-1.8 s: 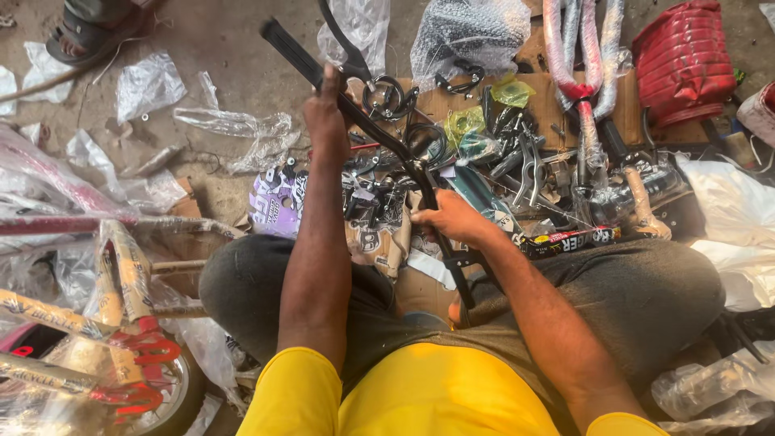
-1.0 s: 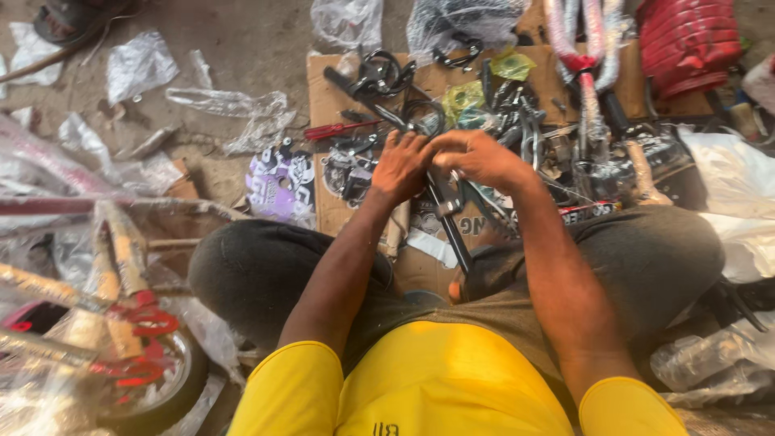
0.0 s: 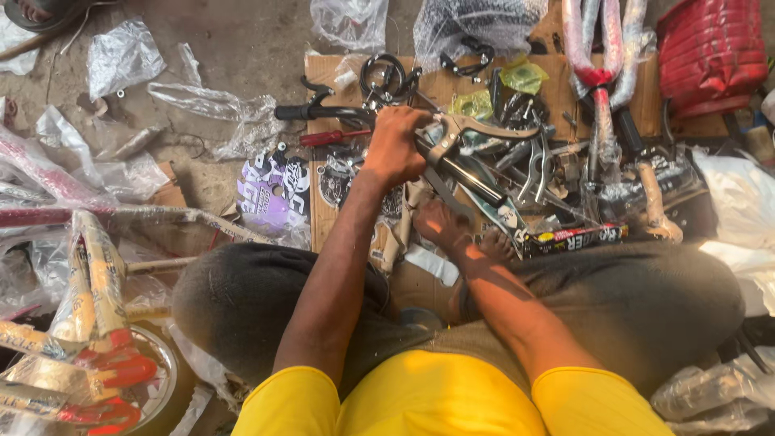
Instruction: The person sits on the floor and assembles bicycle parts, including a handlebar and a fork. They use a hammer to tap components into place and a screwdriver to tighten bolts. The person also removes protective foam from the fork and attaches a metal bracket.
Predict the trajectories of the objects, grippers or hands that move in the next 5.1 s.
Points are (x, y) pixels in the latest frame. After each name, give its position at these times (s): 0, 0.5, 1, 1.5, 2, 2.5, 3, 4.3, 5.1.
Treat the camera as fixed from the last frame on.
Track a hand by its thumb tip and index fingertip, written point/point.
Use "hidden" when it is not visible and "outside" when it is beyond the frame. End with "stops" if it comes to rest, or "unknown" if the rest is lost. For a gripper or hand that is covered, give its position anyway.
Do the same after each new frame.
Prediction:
black bicycle handlebar: (378, 116) (378, 105) (386, 114) (386, 113) (388, 114) (388, 112) (393, 113) (331, 100) (330, 107)
black brake lever: (458, 127) (474, 119) (487, 119) (487, 122) (491, 124) (496, 126) (503, 116) (445, 28) (438, 52)
black rubber handlebar grip: hidden (453, 188) (560, 191) (549, 211) (554, 206) (552, 199) (561, 174) (597, 59) (535, 89)
large flat steel spanner: (446, 194) (446, 194) (446, 194) (446, 194) (446, 194) (446, 194) hidden (766, 169) outside
left hand: (430, 142)/(428, 119) (451, 128)/(452, 116) (485, 133)/(477, 93) (481, 134)/(472, 112) (483, 138)/(476, 119) (488, 136)/(483, 115) (497, 129)/(494, 102) (407, 83)/(392, 92) (391, 96)/(385, 102)
right hand: (417, 211)/(416, 191) (467, 183)/(467, 172) (545, 199)/(560, 188) (564, 215)/(553, 199) (562, 208)/(554, 199) (546, 207)/(553, 184) (541, 182)/(547, 168) (767, 130)/(755, 139) (712, 143)/(698, 124)

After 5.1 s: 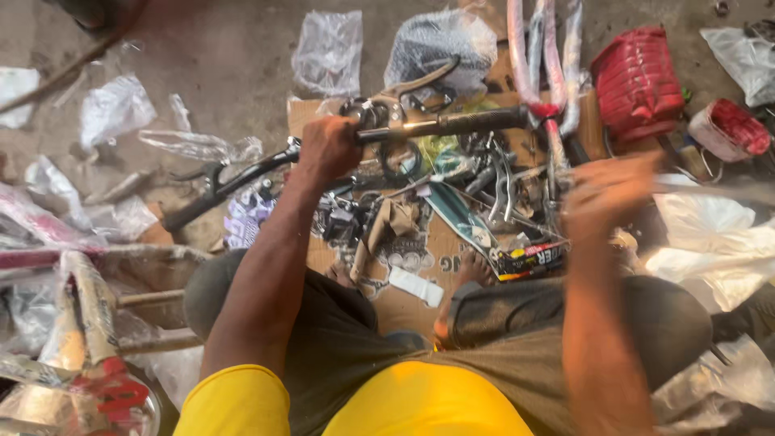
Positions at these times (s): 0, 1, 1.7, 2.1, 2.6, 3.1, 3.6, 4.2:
black bicycle handlebar: (305, 145) (288, 155) (297, 160) (298, 160) (289, 163) (291, 169) (307, 171) (304, 183)
black brake lever: (397, 94) (386, 100) (391, 100) (386, 101) (380, 112) (385, 128) (406, 148) (340, 118)
black rubber handlebar grip: (482, 121) (452, 133) (452, 135) (446, 128) (434, 146) (435, 159) (434, 180) (396, 118)
large flat steel spanner: (678, 187) (629, 176) (505, 179) (530, 177) (500, 185) (425, 208) stops
left hand: (360, 134)/(355, 139) (349, 145)/(345, 150) (353, 148)/(351, 152) (356, 147)/(350, 151) (341, 149)/(340, 160) (347, 157)/(345, 163) (364, 170)/(360, 176) (361, 161)/(349, 152)
right hand: (627, 156)/(613, 142) (570, 152)/(558, 147) (491, 186)/(489, 184) (534, 197)/(535, 195) (473, 195)/(470, 194) (440, 184)/(446, 186) (431, 192)/(433, 164) (352, 178)/(362, 153)

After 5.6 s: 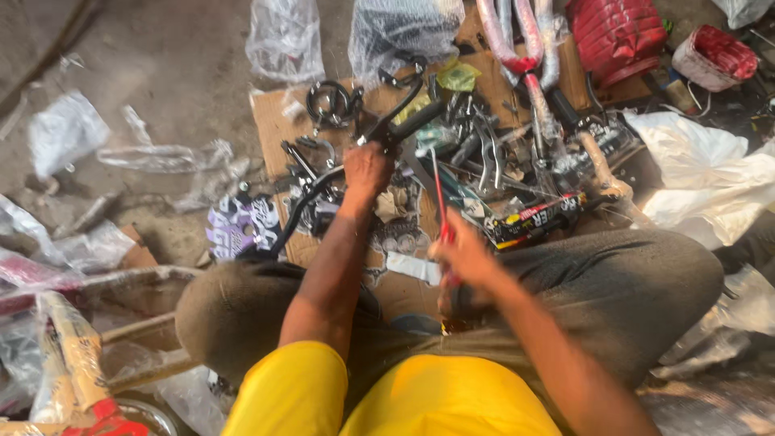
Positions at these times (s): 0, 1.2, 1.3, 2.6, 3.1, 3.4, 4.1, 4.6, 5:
black bicycle handlebar: (339, 173) (327, 171) (327, 171) (315, 169) (312, 174) (262, 134) (305, 163) (328, 123) (418, 93)
black brake lever: (385, 125) (371, 117) (372, 116) (358, 107) (356, 110) (269, 60) (162, 121) (239, 116) (295, 113)
black rubber handlebar grip: (419, 117) (407, 107) (408, 107) (396, 95) (394, 100) (337, 26) (129, 57) (296, 154) (391, 209)
red screwdriver: (444, 224) (413, 172) (414, 172) (404, 160) (409, 171) (438, 169) (478, 161) (391, 190) (422, 164)
left hand: (404, 143)/(384, 152) (392, 130)/(382, 134) (392, 131)/(382, 135) (364, 126)/(363, 132) (369, 128)/(367, 144) (312, 76)/(306, 94) (202, 80)/(212, 91) (331, 54)/(294, 25) (351, 132)/(346, 132)
right hand: (432, 254)/(437, 218) (431, 207)/(428, 191) (434, 204)/(434, 187) (424, 181)/(428, 175) (425, 179)/(424, 173) (428, 190)/(432, 179) (447, 165)/(456, 166) (397, 194)/(393, 198) (391, 167)/(399, 173)

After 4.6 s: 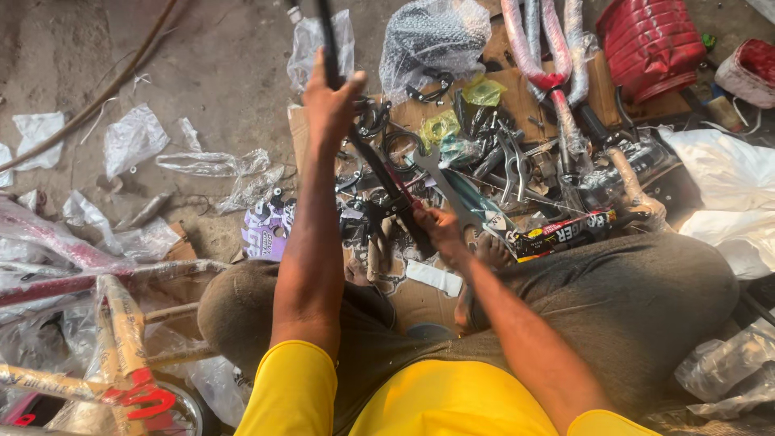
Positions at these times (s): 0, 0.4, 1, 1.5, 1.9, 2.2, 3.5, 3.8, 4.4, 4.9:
black bicycle handlebar: (354, 136) (439, 110) (441, 101) (443, 100) (449, 108) stops
black brake lever: (274, 129) (324, 127) (395, 124) (373, 111) (381, 119) (387, 118) (389, 128) (388, 126) (385, 131) (376, 118)
black rubber handlebar grip: (323, 163) (410, 219) (394, 177) (344, 160) (348, 171) (352, 172) (355, 177) (357, 176) (354, 180) (340, 168)
red screwdriver: (409, 200) (437, 177) (432, 143) (478, 160) (459, 181) (455, 185) (464, 170) (462, 174) (467, 176) (448, 191)
left hand: (358, 73)/(327, 48) (375, 145)/(371, 146) (411, 180)/(394, 150) (334, 143)/(355, 131) (352, 135)/(370, 128) (356, 139)/(373, 133) (361, 147)/(379, 139) (362, 145)/(378, 141) (360, 146)/(375, 144) (357, 128)/(372, 122)
right hand: (416, 204)/(413, 209) (411, 178)/(419, 185) (413, 163)/(421, 171) (483, 186)/(492, 152) (463, 204)/(464, 169) (462, 210)/(452, 178) (448, 172)/(459, 145) (443, 181)/(441, 168) (454, 172)/(464, 159) (445, 208)/(446, 190)

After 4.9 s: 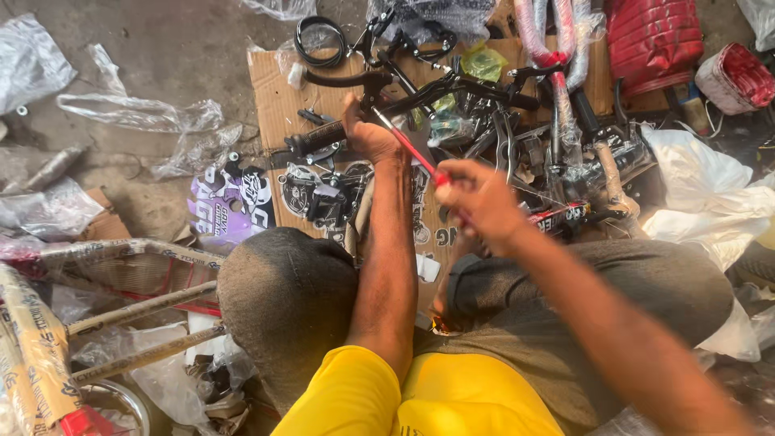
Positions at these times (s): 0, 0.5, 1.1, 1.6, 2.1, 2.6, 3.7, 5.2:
black bicycle handlebar: (453, 80) (467, 93) (462, 163) (382, 135) (399, 161) (400, 154) (357, 153) (360, 147)
black brake lever: (366, 81) (383, 60) (324, 121) (198, 113) (217, 86) (240, 54) (245, 59) outside
black rubber handlebar grip: (317, 138) (327, 118) (248, 150) (156, 139) hidden hidden outside outside
red screwdriver: (430, 170) hidden hidden (379, 218) (392, 201) stops
black plastic stem cap: hidden hidden hidden hidden hidden hidden (494, 28) (527, 103)
left hand: (342, 92)/(360, 86) (366, 79)/(410, 79) (435, 175)/(418, 139) (374, 103)/(387, 92) (411, 123)/(434, 105) (382, 102)/(401, 87) (337, 105)/(361, 127) (370, 107)/(378, 114)
right hand: (441, 198)/(439, 176) (450, 164)/(468, 140) (427, 154)/(421, 140) (395, 192)/(388, 159) (582, 37)/(549, 21) (546, 65)/(532, 52) (493, 17)/(491, 18) (512, 126)/(529, 82)

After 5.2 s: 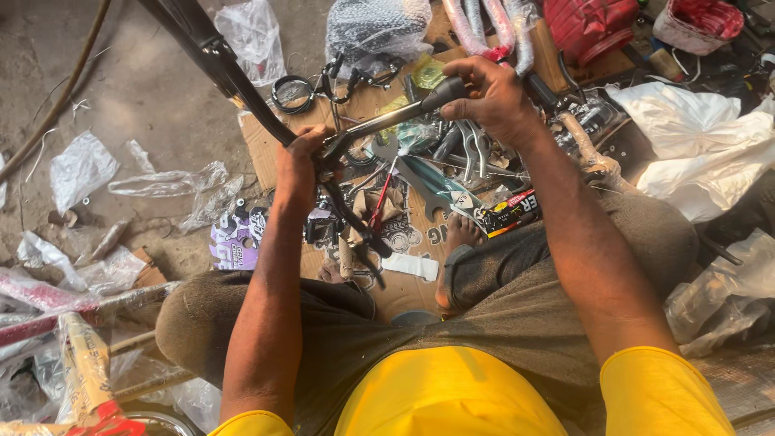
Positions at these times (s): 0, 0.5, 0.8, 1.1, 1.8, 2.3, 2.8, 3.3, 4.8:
black bicycle handlebar: (320, 163) (343, 150) (378, 122) (494, 39) (688, 131) (749, 164) (747, 160) (731, 154) (680, 137)
black plastic stem cap: (448, 92) (441, 138) (472, 124) (571, 68) (558, 176) (630, 198) (641, 202) (643, 190) hidden
red plastic-wrapped bicycle fork: (494, 55) (494, 55) (494, 55) (494, 55) (494, 55) (494, 55) (494, 55) (494, 55) outside
left hand: (318, 129)/(330, 134) (355, 134)/(358, 126) (394, 90)/(395, 94) (508, 4)/(496, 27) (626, 140)/(626, 138) (634, 165)/(668, 134) (594, 130)/(607, 114) (577, 123)/(588, 107) (379, 65)/(380, 67)
right hand: (439, 114)/(446, 74) (434, 162)/(433, 121) (469, 150)/(469, 111) (579, 84)/(583, 43) (536, 180)/(544, 165) (620, 176)/(626, 180) (696, 198)/(631, 173) (649, 155)/(629, 171) (490, 101)/(480, 83)

